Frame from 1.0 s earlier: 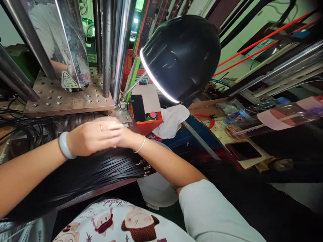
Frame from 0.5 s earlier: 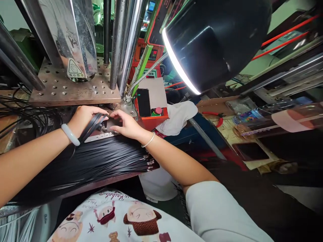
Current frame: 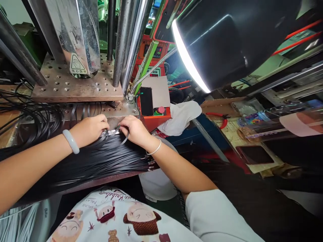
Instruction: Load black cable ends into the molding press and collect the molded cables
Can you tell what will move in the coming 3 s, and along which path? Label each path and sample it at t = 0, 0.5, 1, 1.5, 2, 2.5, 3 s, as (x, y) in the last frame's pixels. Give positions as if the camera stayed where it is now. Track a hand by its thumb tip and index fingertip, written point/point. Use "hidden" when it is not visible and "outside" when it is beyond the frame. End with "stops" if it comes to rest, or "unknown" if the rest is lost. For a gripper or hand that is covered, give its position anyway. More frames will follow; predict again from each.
bunch of flat black cables: (105, 136) (112, 142) (114, 142) (107, 141) (106, 141) (107, 144) (108, 145)
left hand: (104, 128)/(108, 131) (106, 130)/(110, 132) (107, 133)/(111, 137) (97, 126)/(102, 129) (98, 126)/(103, 127) (101, 130)/(104, 131) (97, 131)/(100, 130)
right hand: (119, 127)/(117, 130) (114, 131)/(111, 134) (126, 123)/(123, 122) (123, 128)/(116, 130) (122, 130)/(115, 133) (110, 133)/(108, 136) (113, 135)/(108, 134)

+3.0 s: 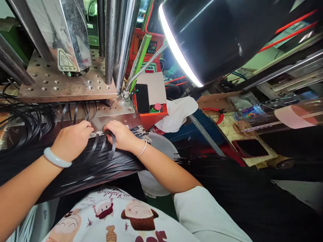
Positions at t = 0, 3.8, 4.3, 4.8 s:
bunch of flat black cables: (103, 145) (108, 141) stops
bunch of flat black cables: (78, 112) (78, 112) (78, 112) (87, 116)
slotted metal jig strip: (97, 134) (100, 131) (105, 131) (105, 131)
slotted metal jig strip: hidden (75, 86) (75, 86) (89, 101)
right hand: (108, 134)/(103, 133) (126, 127)/(118, 129) (115, 107)/(111, 104) (98, 96)/(97, 99)

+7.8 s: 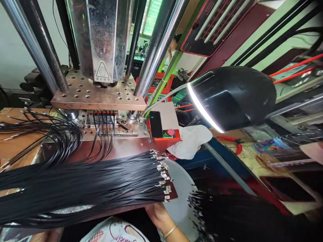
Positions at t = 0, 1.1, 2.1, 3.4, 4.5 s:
bunch of flat black cables: hidden hidden (126, 152) (128, 147) (110, 148)
right hand: (151, 200)/(140, 198) (145, 179)/(142, 178) (172, 153)/(170, 145) (142, 148)/(137, 146) (128, 147)/(129, 151)

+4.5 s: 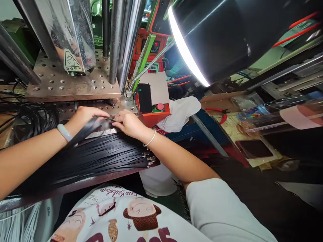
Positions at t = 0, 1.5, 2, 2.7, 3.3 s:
bunch of flat black cables: (91, 127) (112, 142) (101, 143) (90, 135) (101, 146)
right hand: (112, 124)/(113, 128) (122, 128)/(117, 132) (125, 130)/(120, 132) (101, 125)/(99, 126) (106, 130)/(102, 133)

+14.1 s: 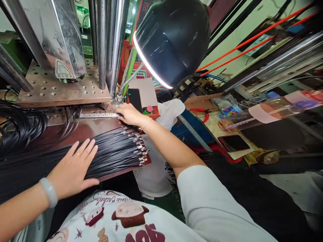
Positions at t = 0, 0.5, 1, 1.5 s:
left hand: (96, 183)/(98, 152) (90, 139)/(90, 134) (101, 142)/(86, 144) (107, 130)/(103, 133)
right hand: (118, 118)/(116, 115) (129, 123)/(126, 122) (118, 157)/(116, 155) (114, 128)/(110, 123)

